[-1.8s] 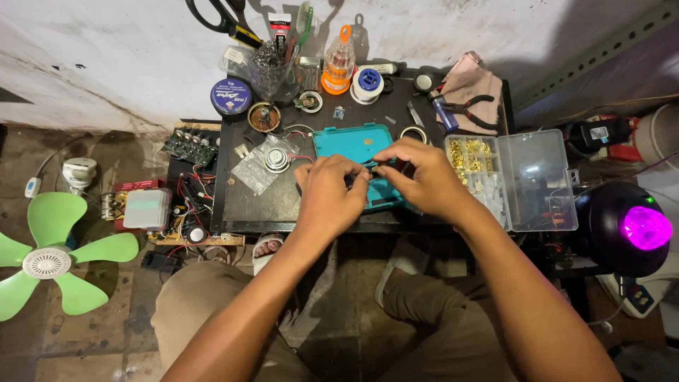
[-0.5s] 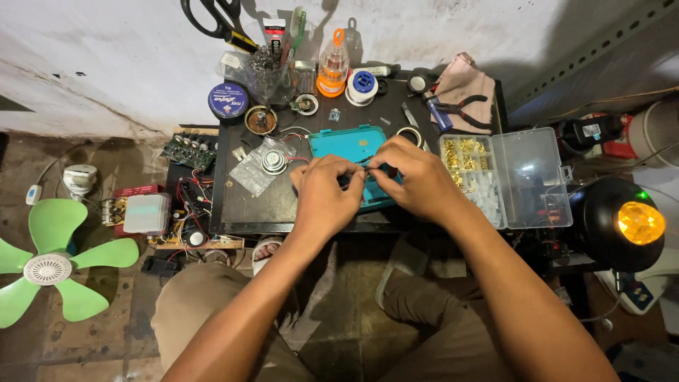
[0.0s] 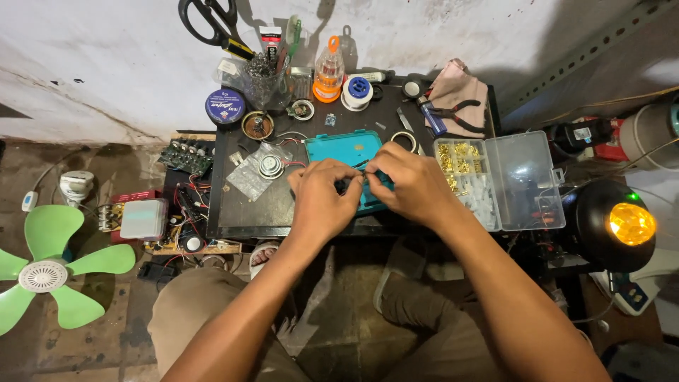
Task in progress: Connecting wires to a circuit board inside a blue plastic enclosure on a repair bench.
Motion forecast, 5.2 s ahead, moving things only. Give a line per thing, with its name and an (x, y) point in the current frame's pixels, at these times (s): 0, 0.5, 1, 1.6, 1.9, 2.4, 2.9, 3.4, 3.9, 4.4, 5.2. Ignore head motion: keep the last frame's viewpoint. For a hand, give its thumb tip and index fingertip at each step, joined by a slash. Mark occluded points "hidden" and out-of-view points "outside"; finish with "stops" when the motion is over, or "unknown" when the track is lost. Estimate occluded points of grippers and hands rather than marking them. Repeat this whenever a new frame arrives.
left hand: (358, 181)/(360, 181) (360, 181)/(362, 182) (362, 178)/(364, 181) (356, 180)/(358, 181) (355, 180)/(360, 182) (353, 181)/(354, 188) (354, 180)/(355, 193) (355, 179)/(355, 195) (355, 179)/(356, 194) (354, 180)/(353, 193) (357, 181)/(360, 190)
right hand: (368, 173)/(374, 174) (368, 177)/(372, 178) (373, 179)/(379, 182) (374, 172)/(371, 168) (373, 177)/(367, 174) (370, 178)/(362, 179) (369, 180)/(365, 184) (368, 182)/(365, 184) (367, 180)/(373, 188) (371, 181)/(368, 179) (371, 181)/(369, 182)

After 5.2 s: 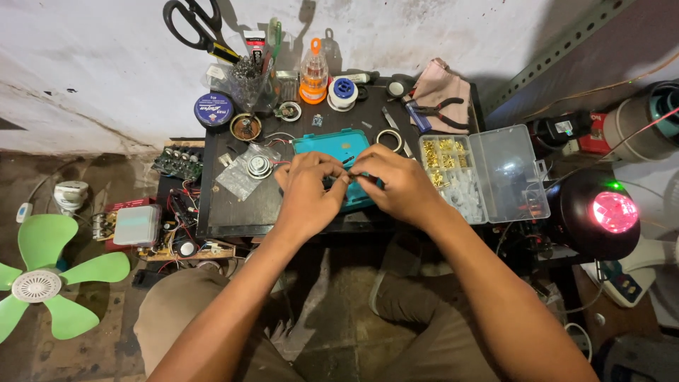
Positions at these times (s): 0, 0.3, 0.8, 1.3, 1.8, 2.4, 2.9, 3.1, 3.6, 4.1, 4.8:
left hand: (342, 177)/(346, 186) (342, 177)/(345, 181) (345, 177)/(347, 179) (345, 177)/(348, 177) (346, 177)/(347, 177) (357, 179)/(354, 176) (356, 176)/(355, 174) (355, 175)/(355, 174) (346, 178)/(350, 180) stops

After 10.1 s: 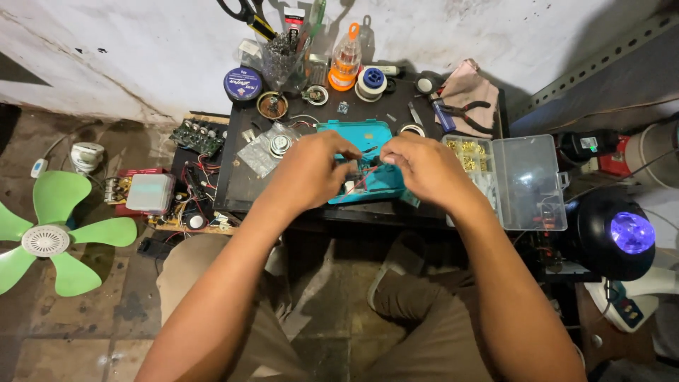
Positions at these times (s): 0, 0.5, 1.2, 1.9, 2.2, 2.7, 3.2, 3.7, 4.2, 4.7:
thin black wire with brass terminal: (367, 162) (378, 159) (376, 157) (377, 148) (377, 149) (376, 148) (375, 144) (374, 144) (375, 146) (377, 156)
metal tweezers: (421, 127) (421, 127) (421, 127) (421, 127) (421, 127) (421, 127) (421, 127) (430, 133) (467, 66) (387, 156)
left hand: (351, 167)/(358, 157) (367, 170)/(372, 160) (367, 162)/(372, 162) (372, 152)/(378, 153) (374, 155)/(379, 156) (371, 152)/(377, 154) (370, 151)/(375, 149) (367, 152)/(373, 150) (370, 153)/(374, 159) (367, 160)/(375, 165)
right hand: (387, 157)/(387, 160) (387, 153)/(390, 159) (383, 152)/(384, 155) (384, 153)/(378, 143) (386, 149)/(379, 141) (383, 150)/(378, 144) (426, 122)/(429, 123) (417, 116)/(423, 119) (483, 60)/(470, 63) (388, 180)/(385, 168)

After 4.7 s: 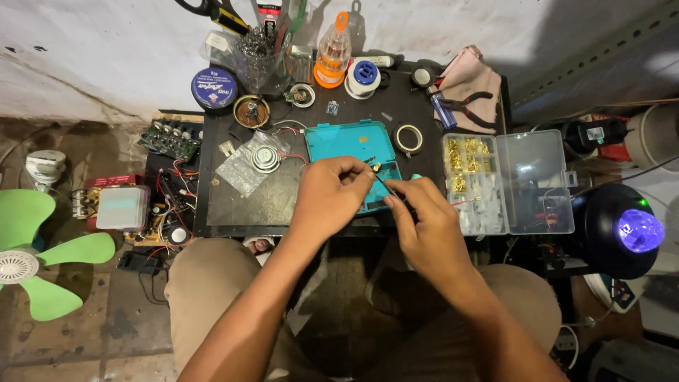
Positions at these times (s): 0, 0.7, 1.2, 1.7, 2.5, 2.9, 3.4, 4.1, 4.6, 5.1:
thin black wire with brass terminal: (375, 169) (376, 169) (376, 170) (375, 172) (388, 214) stops
metal tweezers: (394, 193) (399, 188) (405, 187) (404, 189) (414, 244) (413, 262) (409, 257) (415, 255) stops
left hand: (364, 175)/(372, 178) (365, 175)/(372, 176) (367, 178)/(374, 180) (366, 179)/(375, 181) (380, 218)/(378, 220) (377, 222)/(372, 228) (374, 219)/(368, 229) (376, 217)/(372, 228) stops
right hand: (388, 198)/(385, 185) (389, 191)/(387, 179) (388, 192)/(387, 181) (385, 191)/(384, 185) (391, 235)/(390, 230) (389, 241)/(387, 239) (387, 238)/(386, 237) (390, 233)/(391, 231) stops

